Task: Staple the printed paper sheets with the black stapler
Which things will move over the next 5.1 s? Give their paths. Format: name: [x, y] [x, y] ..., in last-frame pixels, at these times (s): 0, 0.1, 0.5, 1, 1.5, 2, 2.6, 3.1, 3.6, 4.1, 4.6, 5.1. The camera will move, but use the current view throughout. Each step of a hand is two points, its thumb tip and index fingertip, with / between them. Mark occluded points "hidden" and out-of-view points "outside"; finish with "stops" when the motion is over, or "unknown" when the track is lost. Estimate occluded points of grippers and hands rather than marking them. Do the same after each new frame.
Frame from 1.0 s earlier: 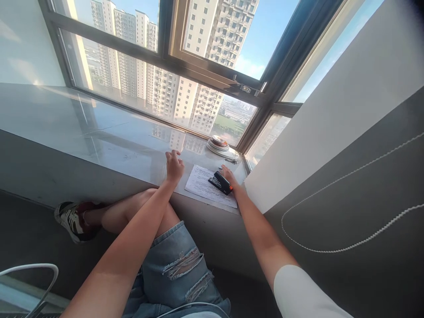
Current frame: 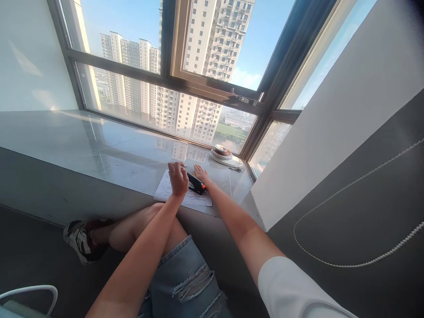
black stapler: [195, 184] [200, 185] [212, 187] [214, 186] [211, 186] [211, 186] [212, 181] [210, 181] [216, 181] [213, 187] stops
printed paper sheets: [185, 192] [192, 193] [209, 197] stops
left hand: [180, 169]/[185, 167] [182, 171]/[187, 169] [195, 185]/[198, 183] [193, 185]/[195, 183] [191, 184]/[195, 182] [188, 184]/[194, 179] [192, 175]/[194, 176] [194, 177]/[199, 175] [200, 174]/[201, 173] [205, 182]/[208, 178] [214, 190]/[216, 184] [214, 190]/[216, 185]
right hand: [192, 173]/[192, 165] [198, 175]/[198, 168] [217, 173]/[214, 171] [213, 188]/[214, 183] [220, 180]/[216, 181] [221, 180]/[217, 183] [219, 184]/[216, 182] [218, 185]/[211, 183] [217, 183]/[219, 180] [211, 189]/[214, 185] [213, 193]/[210, 187] [212, 191]/[210, 188]

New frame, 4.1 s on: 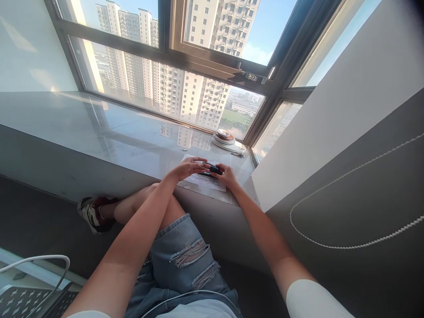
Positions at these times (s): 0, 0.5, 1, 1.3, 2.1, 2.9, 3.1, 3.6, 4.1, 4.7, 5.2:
small strip of staples: hidden hidden hidden hidden hidden hidden hidden hidden [216, 164] [230, 164] [226, 164]
left hand: [203, 165]/[207, 161] [211, 172]/[214, 168] [211, 173]/[215, 169] [210, 172]/[213, 166] [208, 171]/[209, 166] [207, 169]/[208, 166] [208, 169]/[207, 166] [208, 169]/[207, 166] [207, 168]/[207, 166] [206, 164]/[204, 165] [180, 147]/[183, 149]
right hand: [210, 172]/[213, 169] [210, 176]/[208, 170] [210, 174]/[208, 172] [212, 171]/[211, 170] [210, 173]/[211, 170] [211, 170]/[212, 169] [211, 170]/[212, 170] [211, 171]/[212, 170] [218, 165]/[216, 163] [231, 164]/[230, 165] [233, 164]/[232, 162]

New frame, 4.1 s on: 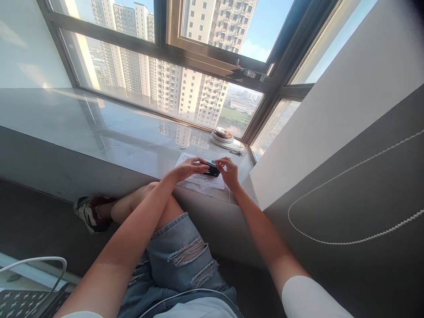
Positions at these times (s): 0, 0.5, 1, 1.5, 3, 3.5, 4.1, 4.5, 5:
small strip of staples: hidden hidden [182, 147] hidden hidden [193, 165] [192, 164] hidden hidden
small strip of staples: [214, 163] [228, 162] [225, 163] [223, 159] [223, 159] [223, 159] [223, 159] [223, 159] hidden
left hand: [206, 167]/[206, 164] [205, 162]/[202, 163] [178, 145]/[181, 147] [180, 152]/[183, 153] [192, 162]/[196, 160] [193, 165]/[194, 166] [193, 164]/[194, 166] [187, 166]/[189, 161] [197, 168]/[196, 162]
right hand: [216, 163]/[215, 162] [229, 163]/[229, 163] [232, 162]/[230, 161] [228, 160]/[225, 158] [209, 163]/[207, 162] [209, 163]/[207, 161] [209, 163]/[206, 163] [209, 163]/[206, 165] [204, 169]/[206, 166]

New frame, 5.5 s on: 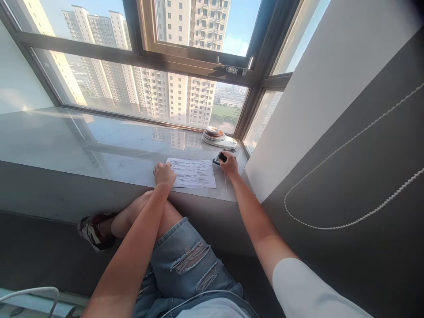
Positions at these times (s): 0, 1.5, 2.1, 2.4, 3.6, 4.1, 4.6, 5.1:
black stapler: [221, 159] [210, 169] [210, 169] [210, 169] [210, 169] [197, 165] [157, 164] [192, 166]
printed paper sheets: [191, 173] [193, 172] [193, 173] [191, 172] [212, 177] [200, 175] [157, 175] [193, 176]
small strip of staples: [217, 158] [217, 158] [217, 158] [217, 158] [217, 158] [192, 154] [167, 151] [167, 151]
left hand: [171, 172]/[171, 166] [167, 171]/[171, 162] [167, 170]/[172, 161] [167, 170]/[171, 162] [173, 161]/[171, 159] [166, 157]/[169, 157] [162, 155]/[166, 159] [181, 160]/[185, 158]
right hand: [220, 160]/[218, 153] [212, 157]/[214, 165] [211, 160]/[212, 165] [209, 163]/[211, 164] [223, 156]/[221, 157] [200, 161]/[202, 155] [167, 157]/[168, 149] [196, 160]/[198, 153]

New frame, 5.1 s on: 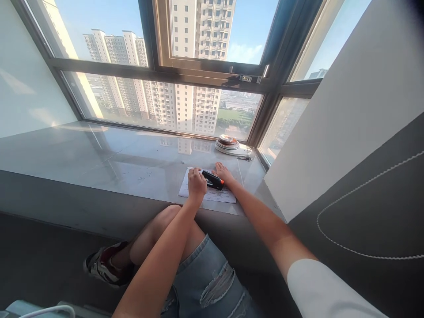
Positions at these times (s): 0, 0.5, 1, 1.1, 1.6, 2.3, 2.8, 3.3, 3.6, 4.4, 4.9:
black stapler: [213, 180] [216, 178] [213, 181] [213, 181] [211, 178] [212, 171] [209, 178] stops
small strip of staples: hidden hidden hidden hidden hidden hidden [212, 160] [214, 162] [224, 160] [234, 166] [234, 162]
left hand: [198, 173]/[202, 170] [195, 173]/[197, 173] [183, 170]/[191, 171] [182, 169]/[190, 171] [182, 170]/[188, 170] [186, 173]/[187, 170] [215, 161]/[210, 163] [216, 164]/[213, 169] [205, 157]/[204, 159] [187, 158]/[188, 160] [196, 153]/[194, 153]
right hand: [212, 171]/[213, 163] [214, 178]/[210, 177] [216, 175]/[209, 176] [216, 175]/[208, 176] [208, 181]/[206, 176] [212, 177]/[210, 172] [210, 172]/[212, 169] [214, 164]/[212, 165] [225, 162]/[224, 162] [235, 167]/[235, 167] [216, 181]/[213, 171]

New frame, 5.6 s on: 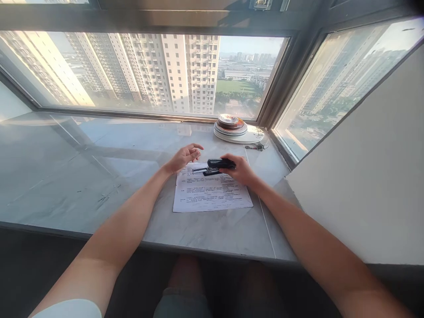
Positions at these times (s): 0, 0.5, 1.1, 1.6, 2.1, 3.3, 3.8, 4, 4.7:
small strip of staples: [194, 156] [195, 154] [206, 162] [209, 162] [210, 164] [209, 164] hidden hidden hidden
left hand: [201, 154]/[203, 152] [204, 155]/[203, 154] [208, 163]/[207, 159] [209, 165]/[208, 161] [210, 166]/[208, 163] [209, 166]/[207, 164] [204, 168]/[202, 164] stops

